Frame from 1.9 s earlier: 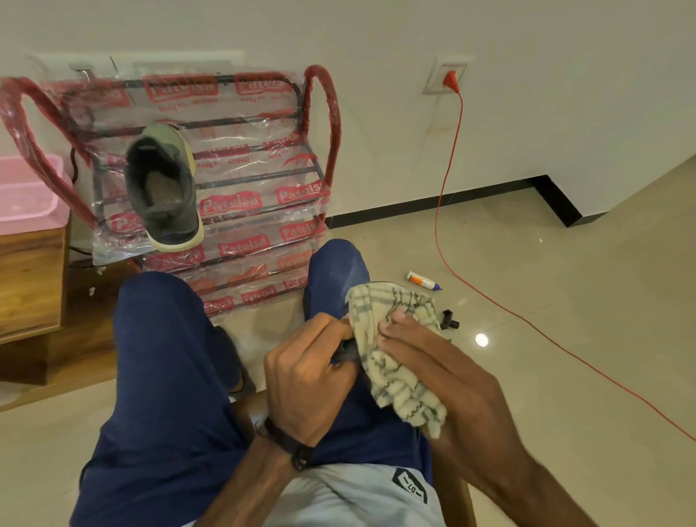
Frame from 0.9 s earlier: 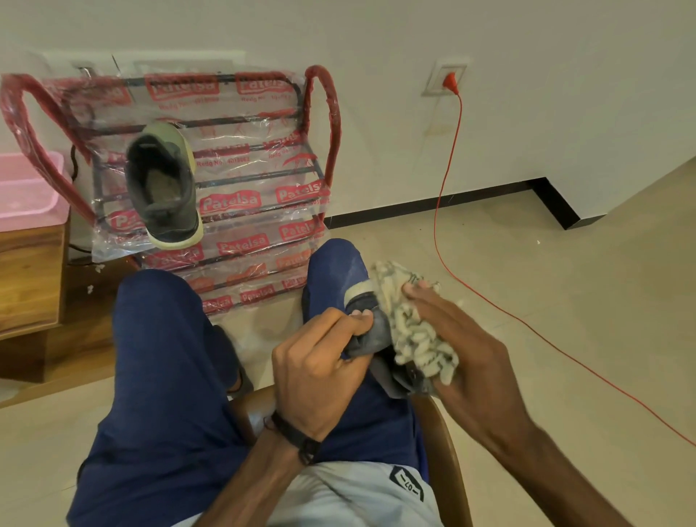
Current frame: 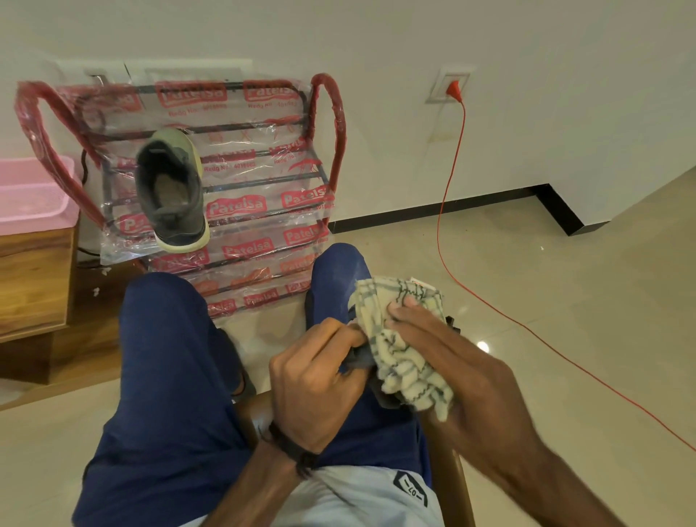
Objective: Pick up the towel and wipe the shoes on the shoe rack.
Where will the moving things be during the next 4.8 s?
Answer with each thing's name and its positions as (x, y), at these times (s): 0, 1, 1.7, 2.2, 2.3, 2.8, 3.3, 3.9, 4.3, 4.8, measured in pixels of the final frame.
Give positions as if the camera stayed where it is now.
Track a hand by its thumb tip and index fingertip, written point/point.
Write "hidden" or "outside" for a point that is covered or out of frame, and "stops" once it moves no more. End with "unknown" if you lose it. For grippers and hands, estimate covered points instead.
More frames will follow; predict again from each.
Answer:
grey-green sneaker with cream sole: (364, 356) (374, 348) (393, 334) (440, 331) (447, 316) (452, 283) (374, 296) (364, 310) (374, 302) (353, 311)
cream checked towel: (400, 346) (411, 343) (434, 335) (494, 303) (508, 301) (574, 302) (429, 316) (411, 319) (448, 329) (403, 317)
left hand: (359, 322)/(362, 336) (362, 319)/(362, 331) (386, 315)/(383, 317) (427, 317)/(398, 277) (442, 323)/(391, 278) (403, 272)/(402, 243) (389, 284)/(374, 276) (366, 299)/(360, 303) (360, 292)/(365, 264) (352, 297)/(355, 290)
right hand: (406, 371)/(403, 311) (414, 369)/(416, 309) (425, 373)/(438, 309) (476, 314)/(499, 290) (486, 308)/(507, 288) (542, 317)/(580, 275) (422, 358)/(429, 291) (406, 357)/(393, 306) (448, 353)/(439, 305) (408, 355)/(392, 304)

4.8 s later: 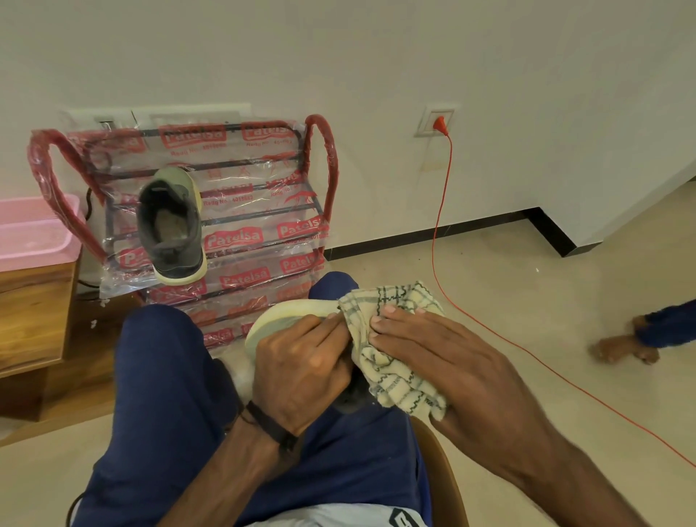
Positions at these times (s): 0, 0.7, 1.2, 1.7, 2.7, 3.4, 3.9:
grey-green sneaker with cream sole: (344, 342) (335, 313) (328, 304) (316, 291) (303, 290) (313, 283) (333, 277)
cream checked towel: (391, 348) (392, 296) (379, 315) (374, 340) (332, 262) (360, 300) (380, 266)
left hand: (343, 328)/(346, 321) (316, 287)/(320, 266) (300, 281)/(305, 270) (285, 281)/(281, 272) (309, 291)/(308, 295) (315, 301)/(310, 309) (327, 298)/(318, 297)
right hand: (397, 385)/(381, 335) (386, 311)/(401, 262) (377, 340)/(389, 288) (369, 365)/(373, 320) (329, 288)/(334, 236) (358, 315)/(360, 272) (358, 296)/(383, 222)

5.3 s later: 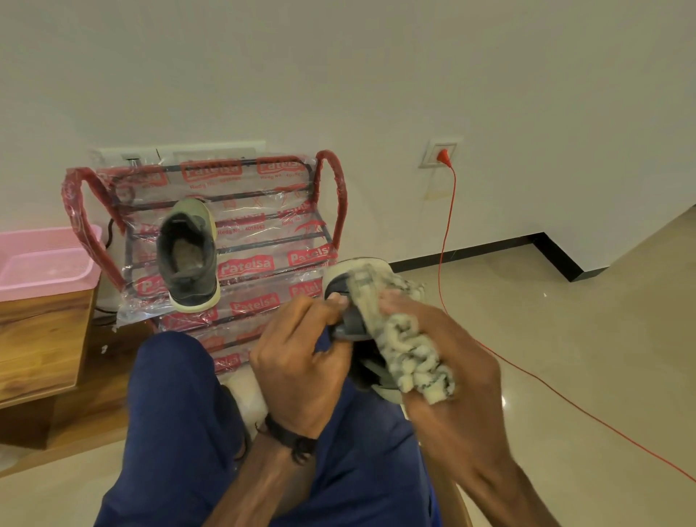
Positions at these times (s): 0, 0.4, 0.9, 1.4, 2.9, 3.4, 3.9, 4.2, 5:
grey-green sneaker with cream sole: (359, 326) (352, 321) (352, 343) (324, 355) (314, 366) (332, 350) (351, 375) (344, 376) (354, 378)
cream checked towel: (405, 337) (401, 348) (423, 392) (373, 382) (347, 367) (421, 349) (419, 369) (369, 400) (381, 372)
left hand: (329, 315)/(334, 320) (326, 308)/(329, 319) (299, 326)/(290, 336) (262, 354)/(250, 370) (251, 378)/(236, 361) (260, 350)/(249, 341) (292, 355)/(276, 362) (291, 363)/(275, 372) (326, 392)/(330, 379)
right hand: (392, 360)/(389, 307) (393, 378)/(387, 319) (413, 404)/(410, 364) (373, 415)/(365, 364) (357, 405)/(347, 354) (415, 373)/(425, 329) (414, 410)/(408, 357) (365, 442)/(355, 387) (382, 406)/(369, 356)

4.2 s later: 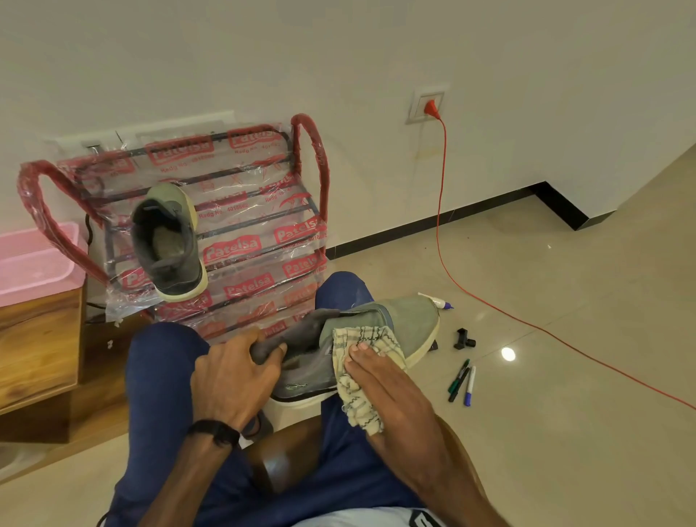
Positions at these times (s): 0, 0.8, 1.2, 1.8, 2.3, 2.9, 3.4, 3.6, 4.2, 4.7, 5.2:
grey-green sneaker with cream sole: (337, 350) (344, 352) (359, 355) (363, 356) (361, 354) (365, 353) (372, 352) (365, 358) (368, 363) (364, 362) (363, 349)
cream checked towel: (364, 372) (372, 343) (405, 325) (421, 327) (401, 336) (406, 344) (446, 323) (412, 362) (433, 349) (408, 361) (475, 304)
left hand: (281, 343)/(265, 353) (315, 370)/(320, 355) (336, 370)/(335, 346) (334, 361)/(337, 349) (361, 406)/(344, 326) (347, 410)/(339, 339) (341, 411)/(340, 344) (331, 416)/(339, 353) (327, 421)/(336, 363) (331, 418)/(332, 357) (338, 422)/(328, 351)
right hand: (364, 412)/(348, 361) (375, 377)/(358, 329) (417, 356)/(401, 312) (439, 357)/(415, 311) (405, 376)/(385, 324) (419, 387)/(386, 344) (464, 349)/(440, 310) (423, 410)/(395, 371) (452, 381)/(420, 348) (423, 402)/(397, 360) (489, 321)/(471, 294)

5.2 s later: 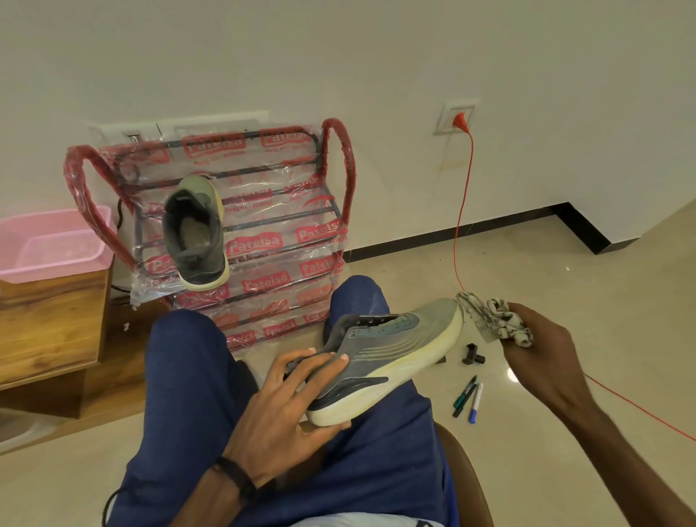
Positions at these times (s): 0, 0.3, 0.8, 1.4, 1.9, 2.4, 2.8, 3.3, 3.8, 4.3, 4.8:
grey-green sneaker with cream sole: (381, 354) (381, 359) (377, 359) (411, 292) (329, 236) (289, 217) (272, 219) stops
cream checked towel: (495, 319) (452, 335) (437, 335) (457, 282) (371, 258) (316, 213) (292, 208) (289, 208) (294, 211) (301, 223) (314, 213)
left hand: (351, 425)/(345, 353) (364, 433)/(346, 344) (349, 402)/(340, 362) (388, 389)/(390, 364) (331, 326)/(334, 302) (306, 281)/(296, 252) (291, 273)/(274, 244) (290, 264)/(271, 238) (277, 252)/(247, 217) (266, 262)/(241, 229) (265, 262)/(243, 229)
right hand: (508, 338)/(492, 310) (461, 364)/(444, 316) (452, 377)/(437, 328) (452, 302)/(454, 278) (334, 251)/(350, 236) (296, 214)/(309, 223) (275, 207)/(287, 216) (271, 205)/(283, 215) (274, 216)/(281, 208) (282, 226)/(291, 216) (307, 214)/(312, 204)

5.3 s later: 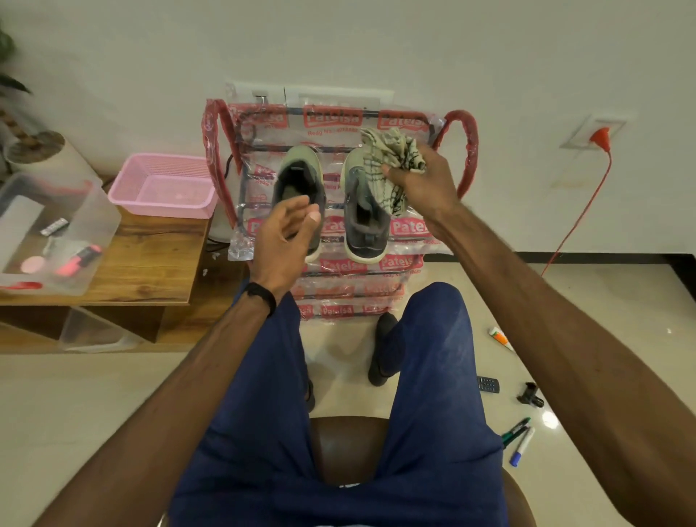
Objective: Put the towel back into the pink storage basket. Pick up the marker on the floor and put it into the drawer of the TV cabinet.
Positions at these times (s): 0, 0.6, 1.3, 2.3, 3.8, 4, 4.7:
cream checked towel: (391, 165) (165, 141) (133, 163) (145, 169) (167, 164) (167, 164) hidden
left hand: (314, 213)/(309, 200) (136, 175)/(144, 158) (88, 136)/(127, 160) (104, 133)/(129, 159) (332, 90)/(302, 34) (372, 94)/(353, 37) (643, 135)/(631, 98)
right hand: (380, 171)/(387, 146) (161, 158)/(163, 132) (160, 173)/(151, 163) (125, 187)/(139, 195) (336, 96)/(380, 44) (361, 84)/(410, 35) (664, 159)/outside

